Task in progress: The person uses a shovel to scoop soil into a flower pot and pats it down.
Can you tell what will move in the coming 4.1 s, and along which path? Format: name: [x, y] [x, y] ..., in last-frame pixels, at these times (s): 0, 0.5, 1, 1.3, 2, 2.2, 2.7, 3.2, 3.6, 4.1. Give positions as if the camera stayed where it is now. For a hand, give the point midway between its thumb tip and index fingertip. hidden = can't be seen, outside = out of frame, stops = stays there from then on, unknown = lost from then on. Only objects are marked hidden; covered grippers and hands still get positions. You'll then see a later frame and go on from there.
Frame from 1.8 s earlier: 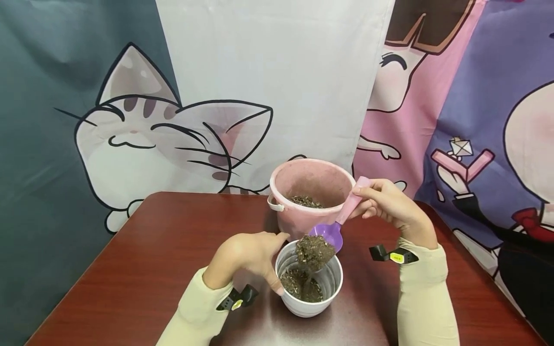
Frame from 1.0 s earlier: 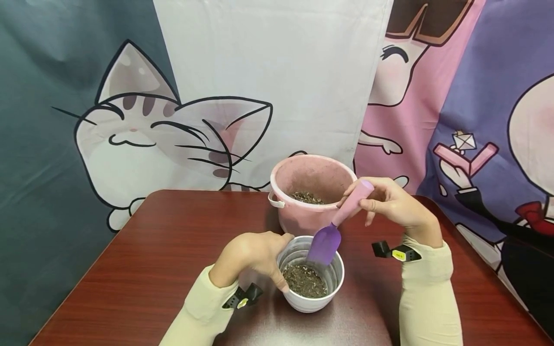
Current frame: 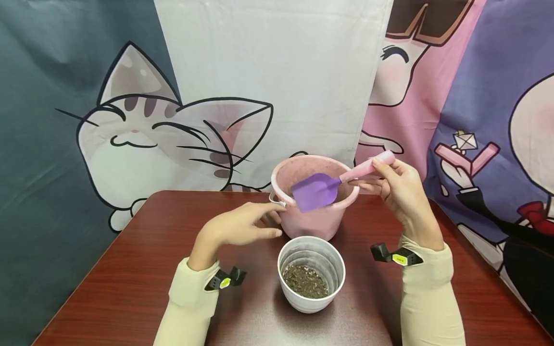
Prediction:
small shovel with purple blade and pink handle: [338, 181] [340, 167] [322, 178] [317, 187] [310, 193] [310, 193] [308, 192] [313, 185] [321, 183] [333, 178]
left hand: [284, 223] [276, 183] stops
right hand: [369, 165] [365, 159] [336, 164] [327, 171] [310, 170] [309, 171] [314, 174] [327, 168] [342, 165] [354, 163]

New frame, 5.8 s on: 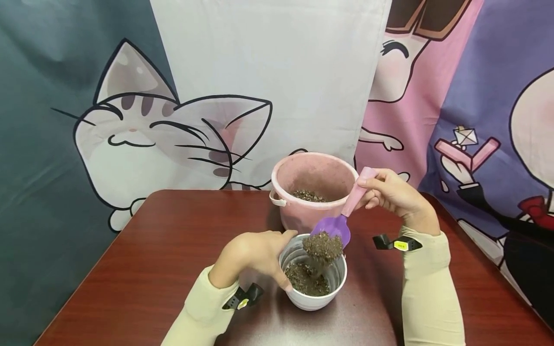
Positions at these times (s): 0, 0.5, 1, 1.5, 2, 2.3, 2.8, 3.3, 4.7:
small shovel with purple blade and pink handle: [342, 219] [341, 222] [342, 209] [343, 168] [323, 177] [320, 178] [313, 185] [312, 188] [309, 190]
left hand: [295, 264] [296, 268] [289, 262] [285, 207] [277, 187] stops
right hand: [358, 187] [355, 198] [364, 179] [366, 159] [336, 163] [326, 162] [319, 170] [315, 172] [319, 170]

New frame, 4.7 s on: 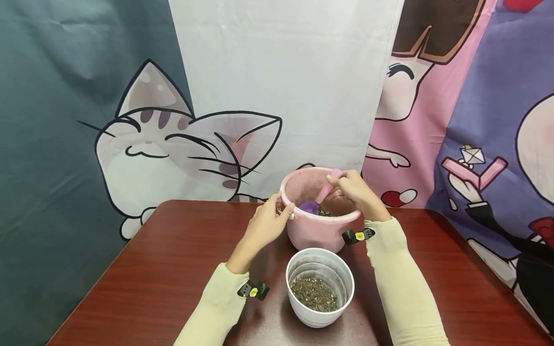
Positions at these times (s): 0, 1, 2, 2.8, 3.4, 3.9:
small shovel with purple blade and pink handle: [317, 202] [321, 195] [337, 187] [351, 192] [354, 206] [353, 222]
left hand: [288, 199] [287, 198] [291, 221] [302, 282] stops
right hand: [327, 182] [335, 176] [359, 173] [370, 179] [377, 186] [374, 197]

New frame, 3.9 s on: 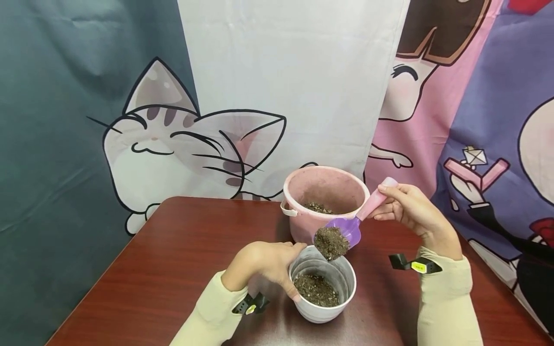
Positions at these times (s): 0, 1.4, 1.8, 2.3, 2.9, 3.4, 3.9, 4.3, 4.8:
small shovel with purple blade and pink handle: [356, 220] [359, 186] [355, 176] [331, 182] [319, 195] [317, 199] [319, 203] [320, 202] [325, 196]
left hand: [304, 276] [304, 249] [297, 209] [287, 195] stops
right hand: [376, 197] [384, 178] [379, 166] [347, 162] [326, 176] [321, 185] [324, 184] [325, 182] [336, 175]

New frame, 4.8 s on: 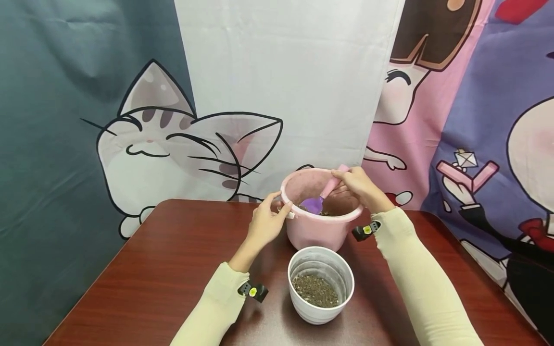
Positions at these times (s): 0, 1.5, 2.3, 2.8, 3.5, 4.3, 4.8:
small shovel with purple blade and pink handle: [321, 198] [349, 191] [359, 222] [358, 243] [357, 246] [354, 242] [357, 213]
left hand: [286, 197] [292, 225] [296, 263] [301, 265] [303, 270] [303, 270] [299, 235]
right hand: [332, 177] [367, 177] [381, 202] [380, 219] [377, 221] [371, 217] [381, 187]

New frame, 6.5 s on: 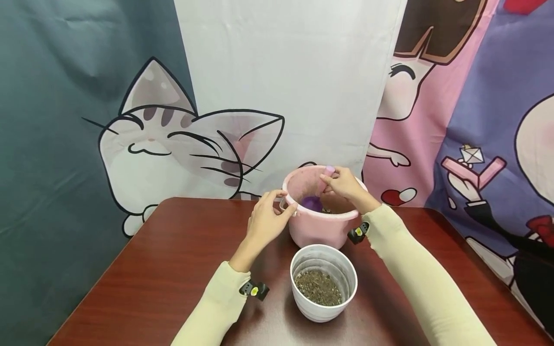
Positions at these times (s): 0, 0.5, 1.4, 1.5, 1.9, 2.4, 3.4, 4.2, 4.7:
small shovel with purple blade and pink handle: [318, 195] [317, 198] [317, 202] [318, 202] [318, 202] [325, 197] [343, 189] [360, 200] [361, 219]
left hand: [292, 199] [292, 199] [292, 200] [293, 200] [293, 201] [292, 201] [295, 210] [293, 256] [301, 266]
right hand: [322, 176] [321, 182] [322, 181] [323, 182] [325, 184] [337, 175] [361, 176] [380, 184] [380, 197]

